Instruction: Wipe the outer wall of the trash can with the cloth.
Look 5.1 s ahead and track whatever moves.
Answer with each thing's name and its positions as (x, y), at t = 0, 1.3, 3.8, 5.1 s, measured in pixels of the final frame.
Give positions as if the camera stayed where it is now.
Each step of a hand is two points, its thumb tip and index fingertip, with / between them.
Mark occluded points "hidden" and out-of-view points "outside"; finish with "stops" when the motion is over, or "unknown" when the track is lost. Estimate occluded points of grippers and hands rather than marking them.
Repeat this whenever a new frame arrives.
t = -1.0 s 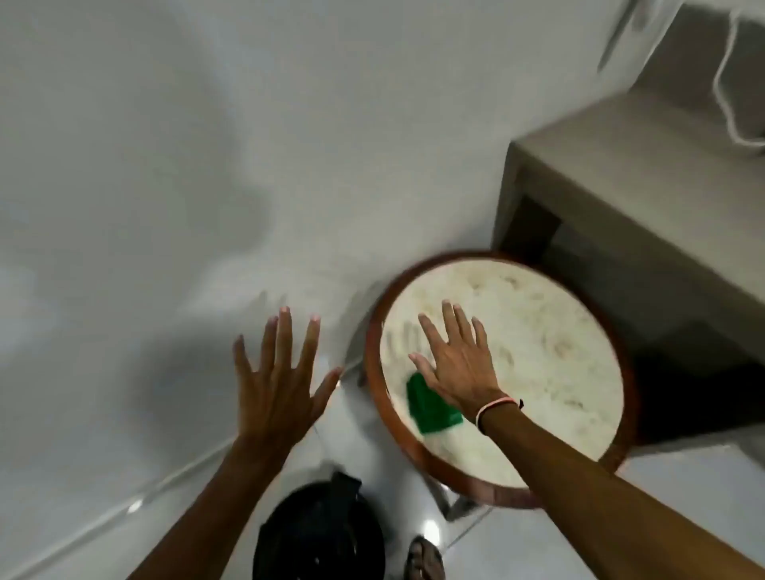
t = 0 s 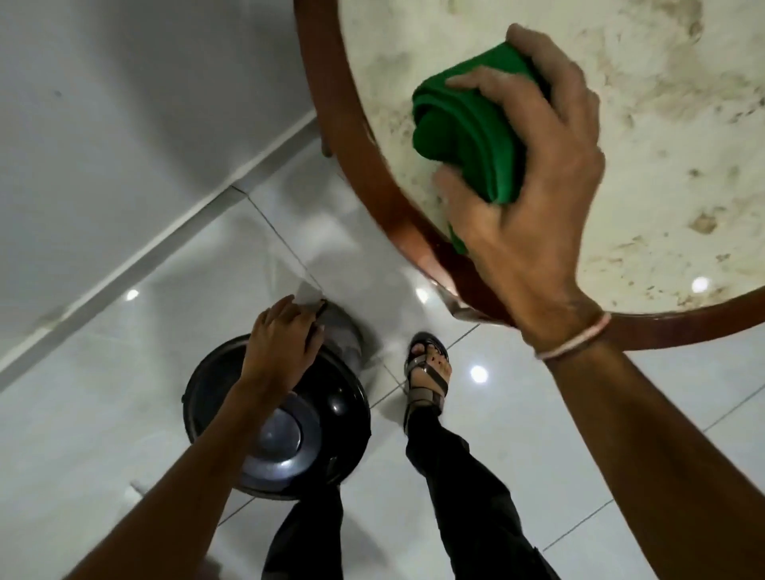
green cloth: (476, 126) (280, 363) (319, 419) (261, 443)
black lidded trash can: (282, 407) (229, 436) (234, 451) (230, 513)
left hand: (313, 331)/(306, 327) (168, 460)/(174, 417) (133, 444)/(165, 436) (212, 551)/(166, 512)
right hand: (446, 165)/(468, 84) (280, 368)/(291, 343) (319, 404)/(323, 406) (265, 444)/(262, 425)

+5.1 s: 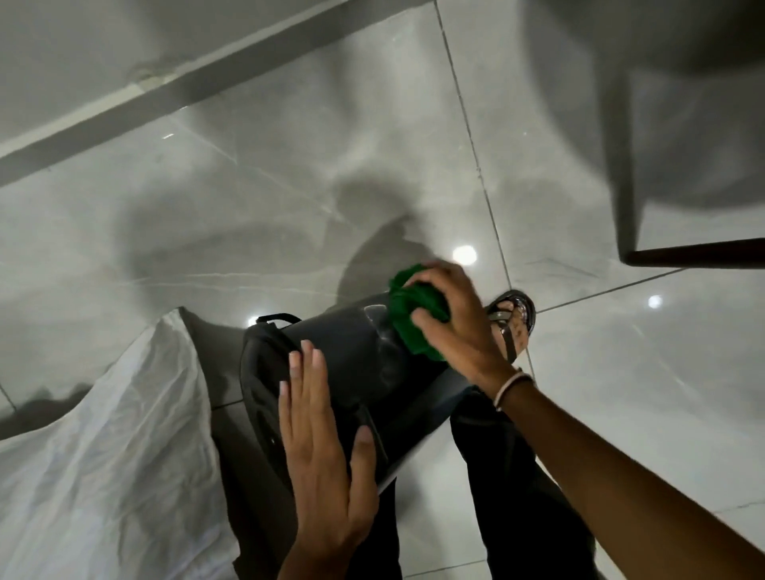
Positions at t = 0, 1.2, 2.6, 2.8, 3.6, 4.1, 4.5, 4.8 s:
green cloth: (416, 311) (418, 368) (360, 350) (431, 351) (407, 375) (432, 358) (476, 344) (426, 426)
black lidded trash can: (353, 383) (357, 384) (359, 373) (364, 372) (392, 448) (393, 438) (397, 436) (395, 428)
left hand: (360, 419)/(310, 347) (304, 357)/(297, 310) (308, 382)/(292, 328) (357, 376)/(336, 318) (424, 505)/(386, 442) (408, 488)/(382, 428) (401, 483)/(372, 420) (386, 479)/(360, 414)
right hand: (413, 317)/(409, 292) (419, 386)/(409, 376) (346, 365)/(336, 329) (422, 347)/(419, 316) (398, 382)/(389, 358) (414, 369)/(409, 348) (465, 345)/(466, 326) (419, 461)/(403, 423)

